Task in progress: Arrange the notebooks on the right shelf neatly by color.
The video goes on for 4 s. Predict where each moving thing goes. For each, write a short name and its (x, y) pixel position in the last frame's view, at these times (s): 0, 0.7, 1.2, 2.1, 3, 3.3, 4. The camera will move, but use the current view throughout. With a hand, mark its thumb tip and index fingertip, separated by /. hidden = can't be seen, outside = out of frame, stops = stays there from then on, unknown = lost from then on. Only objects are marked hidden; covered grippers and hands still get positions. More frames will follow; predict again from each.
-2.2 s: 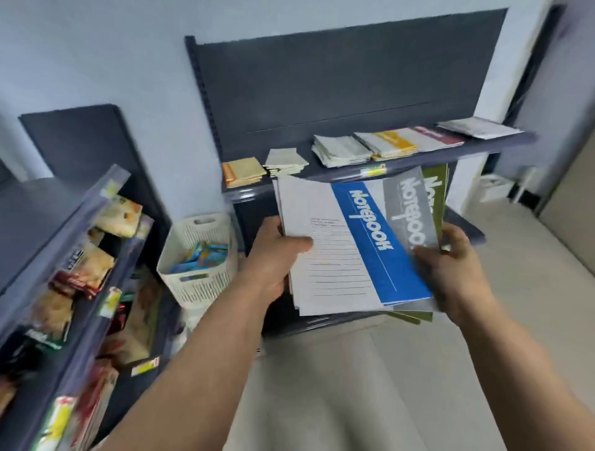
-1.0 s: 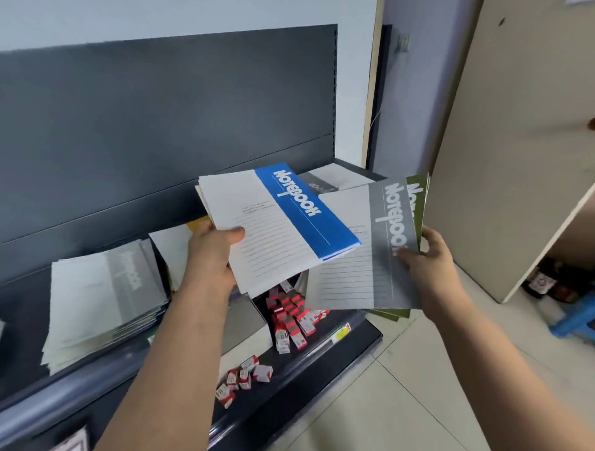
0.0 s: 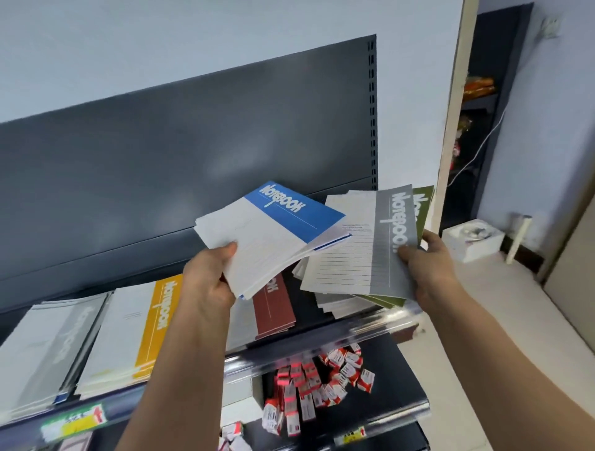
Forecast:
blue-striped notebooks: (268, 234) (261, 224) (292, 250) (368, 223) (267, 236) (257, 260) (271, 271)
gray-striped notebook: (364, 245) (365, 237) (372, 244) (382, 284) hidden hidden hidden
green-striped notebooks: (422, 206) (416, 200) (399, 214) (545, 236) (385, 250) (370, 254) (386, 243)
left hand: (241, 247)/(237, 243) (240, 236)/(234, 232) (266, 256)/(258, 244) (348, 227)/(342, 213) (244, 248)/(234, 235) (227, 269)/(218, 252) (238, 274)/(235, 255)
right hand: (400, 245)/(409, 228) (396, 239)/(403, 226) (394, 232)/(388, 238) (590, 224)/(573, 220) (406, 228)/(396, 228) (393, 228)/(393, 231) (314, 266)/(311, 255)

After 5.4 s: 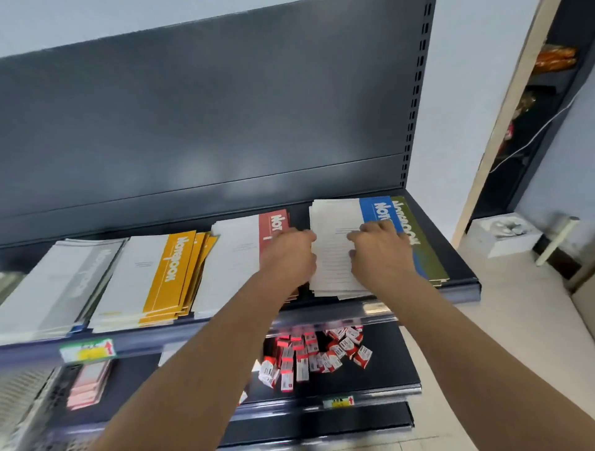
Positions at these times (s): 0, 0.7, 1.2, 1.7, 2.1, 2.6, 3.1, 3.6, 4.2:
left hand: (307, 250)/(310, 233) outside unknown
right hand: (357, 250)/(352, 232) outside unknown

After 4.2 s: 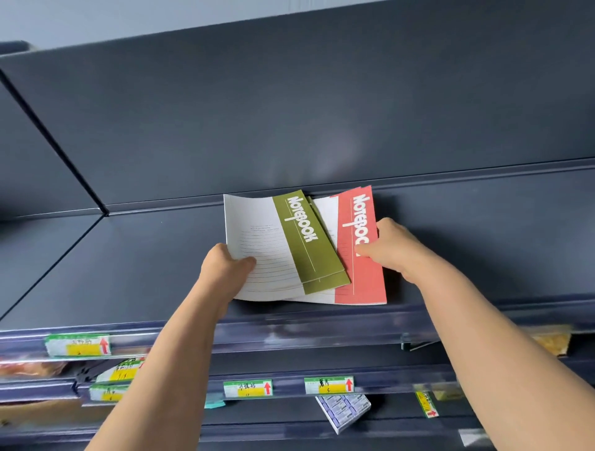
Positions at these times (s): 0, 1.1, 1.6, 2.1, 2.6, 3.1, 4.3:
pair of green-striped notebooks: (282, 246) (421, 222) hidden hidden hidden hidden hidden
red-striped notebooks: (349, 246) outside hidden hidden hidden hidden hidden
left hand: (251, 261)/(252, 255) (352, 247)/(353, 223) unknown
right hand: (354, 244)/(362, 240) outside unknown

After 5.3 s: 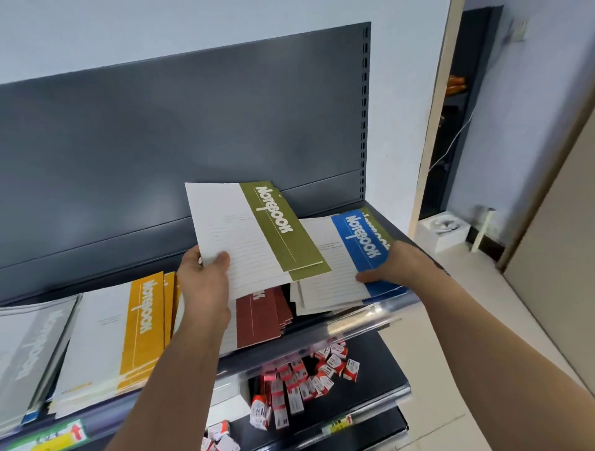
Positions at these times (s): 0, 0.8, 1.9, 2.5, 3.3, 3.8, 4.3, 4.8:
blue-striped notebooks: (344, 256) (240, 260) (244, 282) stops
green-striped notebooks: (378, 232) (378, 232) hidden hidden hidden hidden hidden (423, 267)
pair of green-striped notebooks: (254, 237) (115, 231) (360, 248) (356, 252) (353, 252) (354, 250) (357, 248) (366, 210)
left hand: (224, 250)/(213, 239) (95, 261)/(78, 249) (331, 254)/(316, 243) (332, 269)/(308, 254) (340, 274)/(314, 257) (340, 275)/(314, 254) (331, 246)/(310, 256) (340, 223)/(324, 213)
right hand: (349, 281)/(378, 259) (267, 258)/(273, 241) (378, 250)/(378, 232) (372, 262)/(366, 244) (371, 262)/(367, 244) (361, 254)/(362, 231) (369, 253)/(374, 227) (381, 211)/(381, 202)

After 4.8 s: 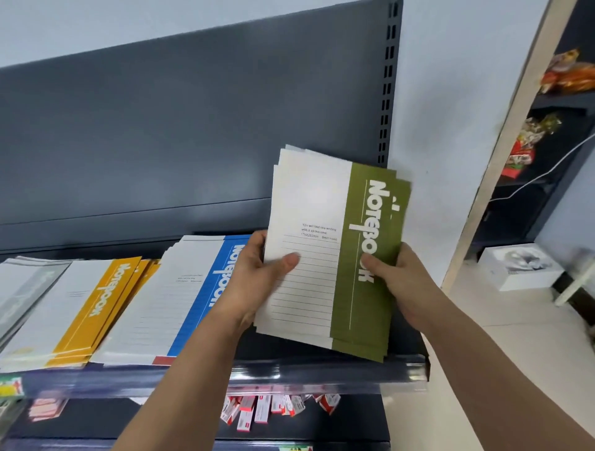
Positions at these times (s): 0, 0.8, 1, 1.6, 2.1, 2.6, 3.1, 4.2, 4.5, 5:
blue-striped notebooks: (181, 296) (181, 296) (181, 296) (181, 296) (181, 296) (181, 296) (181, 296) (176, 296) (182, 295) (211, 292)
green-striped notebooks: (372, 352) (335, 170) (335, 165) hidden hidden hidden hidden hidden hidden hidden
pair of green-striped notebooks: (330, 251) (321, 241) (320, 238) (328, 252) (338, 289) stops
red-striped notebooks: (163, 360) (163, 360) (163, 360) (163, 360) (163, 360) (163, 360) (163, 360) (179, 357) (189, 356) (223, 354)
left hand: (296, 258)/(286, 241) (303, 263)/(286, 238) (298, 261)/(284, 241) (295, 263)/(289, 255) (306, 289)/(290, 289) (305, 287)/(299, 268) (187, 283)/(177, 268) (146, 303)/(141, 295) (154, 305)/(147, 296) (184, 290)/(173, 284)
right hand: (360, 254)/(372, 239) (347, 262)/(372, 218) (358, 259)/(372, 229) (363, 249)/(369, 232) (363, 284)/(379, 281) (362, 284)/(354, 269) (269, 286)/(265, 267) (198, 300)/(231, 284) (209, 301)/(233, 278) (245, 296)/(274, 266)

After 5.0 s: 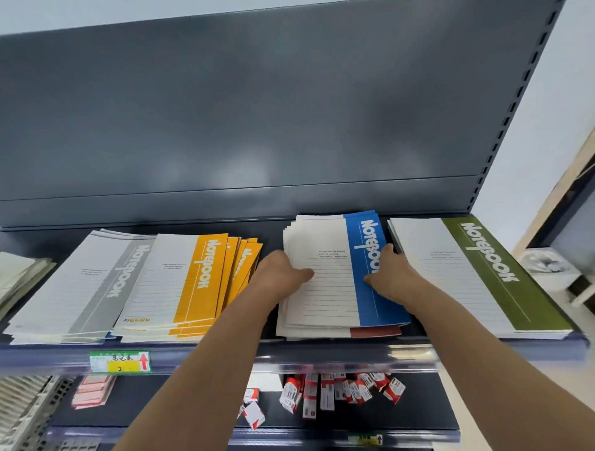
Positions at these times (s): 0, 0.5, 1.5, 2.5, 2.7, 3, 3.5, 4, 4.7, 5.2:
blue-striped notebooks: (339, 270) (340, 254) (326, 216) (327, 210) (332, 231) (335, 274) (333, 278) (328, 277) (337, 277) (337, 277)
red-striped notebooks: (364, 332) (357, 332) (364, 147) (359, 126) hidden hidden hidden hidden hidden hidden
stack of yellow-striped notebooks: (184, 284) (184, 284) (184, 284) (184, 284) (184, 284) (184, 284) (184, 284) (184, 284) (184, 284) (206, 281)
left hand: (311, 267)/(290, 262) (310, 253)/(298, 242) (302, 238)/(279, 215) (287, 228)/(281, 210) (294, 233)/(289, 226) (302, 265)/(290, 267) (303, 268)/(281, 250) (299, 263)/(294, 251) (147, 283)/(134, 271) (176, 284)/(168, 274)
right hand: (365, 276)/(387, 248) (364, 275)/(383, 249) (352, 245)/(371, 209) (370, 225)/(378, 193) (370, 222)/(370, 198) (363, 262)/(369, 257) (364, 266)/(366, 251) (359, 269)/(354, 254) (212, 278)/(211, 265) (207, 292)/(219, 274)

